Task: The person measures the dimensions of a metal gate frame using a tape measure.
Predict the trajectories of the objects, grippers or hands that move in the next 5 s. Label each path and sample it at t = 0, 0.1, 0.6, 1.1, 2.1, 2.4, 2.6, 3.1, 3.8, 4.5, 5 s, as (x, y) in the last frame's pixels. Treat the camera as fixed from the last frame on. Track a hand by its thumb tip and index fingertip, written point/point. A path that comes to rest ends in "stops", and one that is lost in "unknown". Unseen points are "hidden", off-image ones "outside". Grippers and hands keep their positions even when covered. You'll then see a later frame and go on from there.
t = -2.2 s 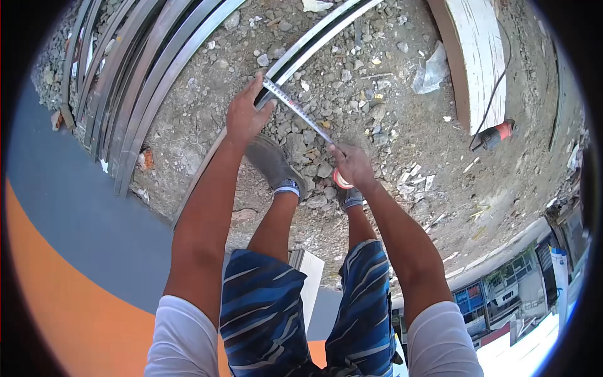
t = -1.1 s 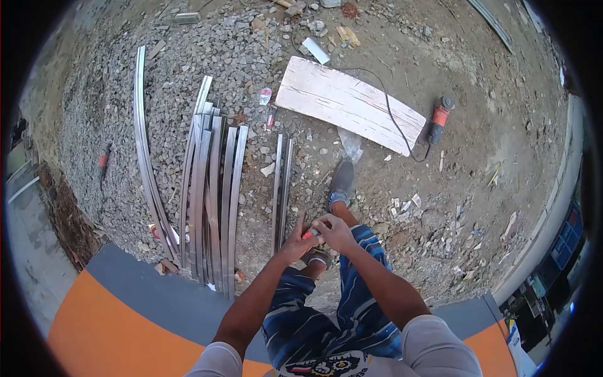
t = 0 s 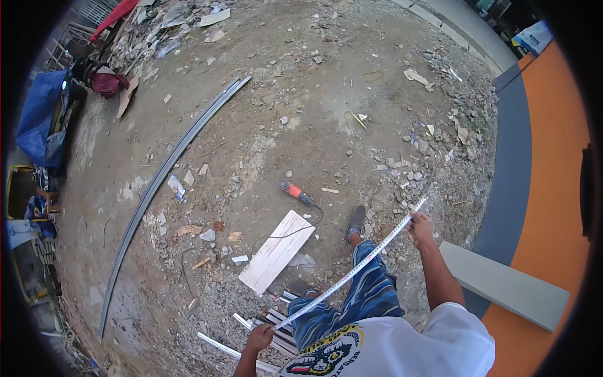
red tape measure: (268, 333) (282, 309) (328, 199) (356, 63) (399, 0) outside outside outside (463, 9) (492, 36) (505, 49)
left hand: (274, 330)/(272, 331) (284, 306)/(282, 309) (337, 184)/(335, 192) (359, 57)/(358, 62) (402, 2)/(401, 3) outside outside outside (464, 8)/(463, 9) (489, 32)/(489, 34) (503, 46)/(502, 48)
right hand: (412, 213)/(410, 215) (409, 208)/(408, 212) (451, 140)/(450, 145) (463, 129)/(463, 133) (468, 42)/(467, 43) (453, 34)/(451, 35) (456, 33)/(455, 34) (479, 28)/(475, 29) (462, 3)/(460, 3) (473, 15)/(472, 16) (487, 26)/(486, 27)

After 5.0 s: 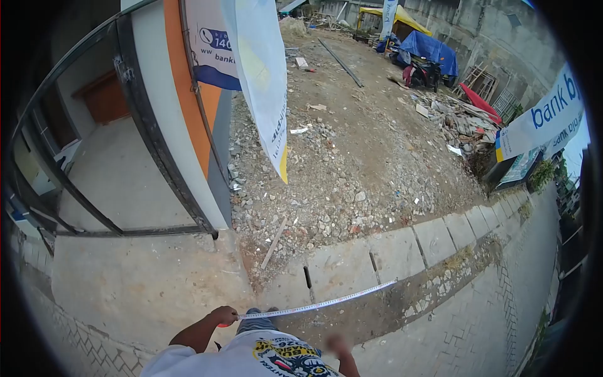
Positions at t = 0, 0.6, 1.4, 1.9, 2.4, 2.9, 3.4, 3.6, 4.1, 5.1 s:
red tape measure: (223, 322) outside outside (121, 352) (89, 297) (93, 252) (108, 230) (109, 232) (111, 243) (111, 244)
left hand: (239, 319)/(236, 320) outside outside (114, 338)/(118, 344) (87, 286)/(90, 289) (101, 256)/(100, 258) (109, 237)/(108, 239) stops
right hand: (329, 335)/(329, 337) (320, 362)/(318, 359) (173, 334)/(177, 336) (167, 294)/(173, 294) (153, 250)/(152, 255) (155, 253)/(154, 255) (184, 233)/(183, 234) (185, 231)/(183, 232) (195, 234)/(194, 236) (194, 232)/(195, 233)

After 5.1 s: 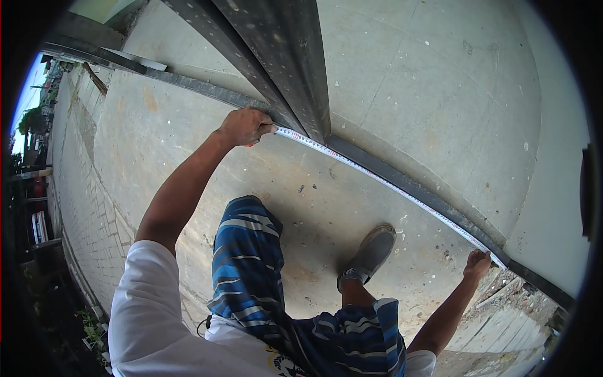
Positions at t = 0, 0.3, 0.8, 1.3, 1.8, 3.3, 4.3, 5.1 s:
red tape measure: (251, 139) (251, 139) (252, 140) (253, 139) (279, 140) (289, 163) (303, 166) (290, 160)
left hand: (272, 129)/(263, 129) (273, 129)/(263, 128) (273, 131)/(265, 131) (274, 130)/(266, 130) (277, 126)/(264, 131) (275, 124)/(260, 127) (297, 138)/(281, 139) (302, 142)/(287, 142)
right hand: (490, 251)/(484, 247) (491, 251)/(485, 248) (491, 251)/(483, 248) (488, 251)/(483, 249) (484, 252)/(481, 249) (488, 251)/(482, 245) (489, 248)/(483, 248) (433, 215)/(435, 216)

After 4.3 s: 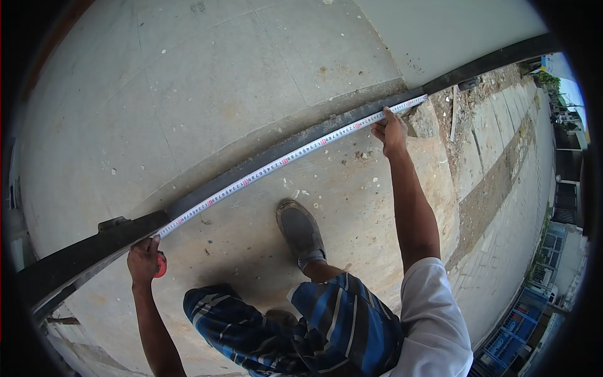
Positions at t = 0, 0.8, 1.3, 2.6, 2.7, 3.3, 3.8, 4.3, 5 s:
red tape measure: (159, 265) (156, 265) (160, 265) (165, 263) (165, 263) (166, 262) (164, 262) (164, 261) (189, 313)
left hand: (155, 238)/(151, 250) (158, 238)/(155, 248) (158, 238)/(155, 244) (158, 238)/(156, 242) (158, 238)/(155, 242) (158, 237)/(155, 242) (159, 237)/(156, 241) (159, 238)/(156, 244) (197, 293)/(195, 295)
right hand: (385, 108)/(382, 113) (279, 167)/(283, 165) (247, 175)/(251, 171) (244, 172)/(253, 167) (244, 171)/(253, 166) (244, 171)/(254, 165) (245, 171)/(255, 166) (366, 123)/(376, 131) (457, 120)/(452, 115)

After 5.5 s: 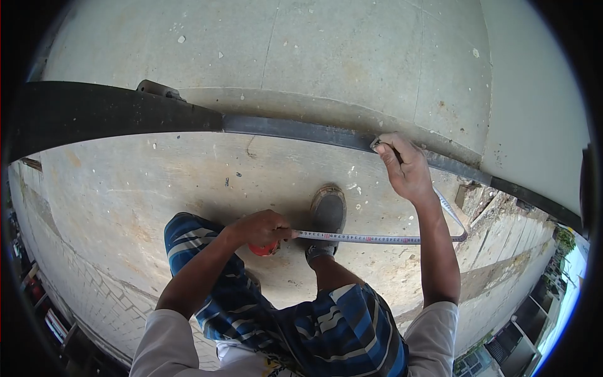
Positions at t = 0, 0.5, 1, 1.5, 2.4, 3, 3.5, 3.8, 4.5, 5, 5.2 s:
red tape measure: (265, 246) (261, 237) (258, 233) (260, 234) (260, 234) (262, 233) (262, 231) (261, 233) (263, 233) stops
left hand: (294, 236)/(283, 238) (288, 224)/(279, 224) (285, 219)/(276, 220) (287, 220)/(277, 221) (287, 219)/(274, 222) (288, 219)/(276, 221) (287, 217)/(276, 219) (286, 222)/(274, 222) (287, 219)/(275, 221) (286, 223)/(275, 223) (289, 231)/(277, 227)
right hand: (381, 146)/(381, 142) (345, 137)/(344, 131) (345, 134)/(345, 129) (342, 136)/(343, 133) (342, 137)/(344, 134) (342, 137)/(344, 135) (350, 121)/(351, 120) (362, 126)/(365, 127) (342, 138)/(345, 132) (341, 197)/(344, 193) (351, 188)/(353, 186)

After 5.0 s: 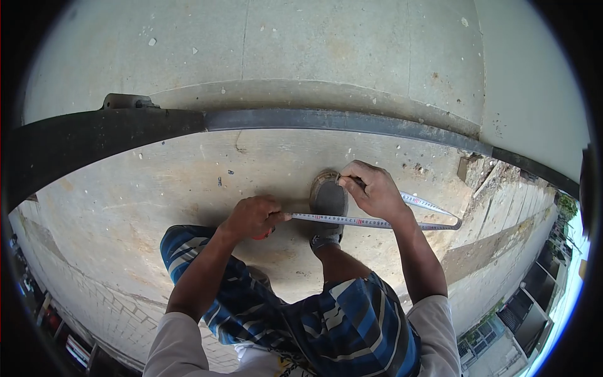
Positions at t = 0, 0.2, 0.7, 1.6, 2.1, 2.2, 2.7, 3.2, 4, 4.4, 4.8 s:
red tape measure: (263, 233) (265, 235) (265, 236) (214, 194) (165, 173) (168, 171) (178, 171) stops
left hand: (286, 217)/(274, 218) (290, 225)/(278, 222) (287, 219)/(276, 219) (234, 171)/(224, 171) (173, 148)/(156, 147) (175, 144)/(155, 148) (184, 142)/(166, 155) (186, 140)/(165, 155) (186, 142)/(170, 152) stops
right hand: (341, 184)/(343, 180) (350, 173)/(352, 171) (480, 155)/(475, 151) (323, 149)/(316, 142) (325, 137)/(320, 134) (326, 137)/(321, 135) (329, 135)/(324, 136) stops

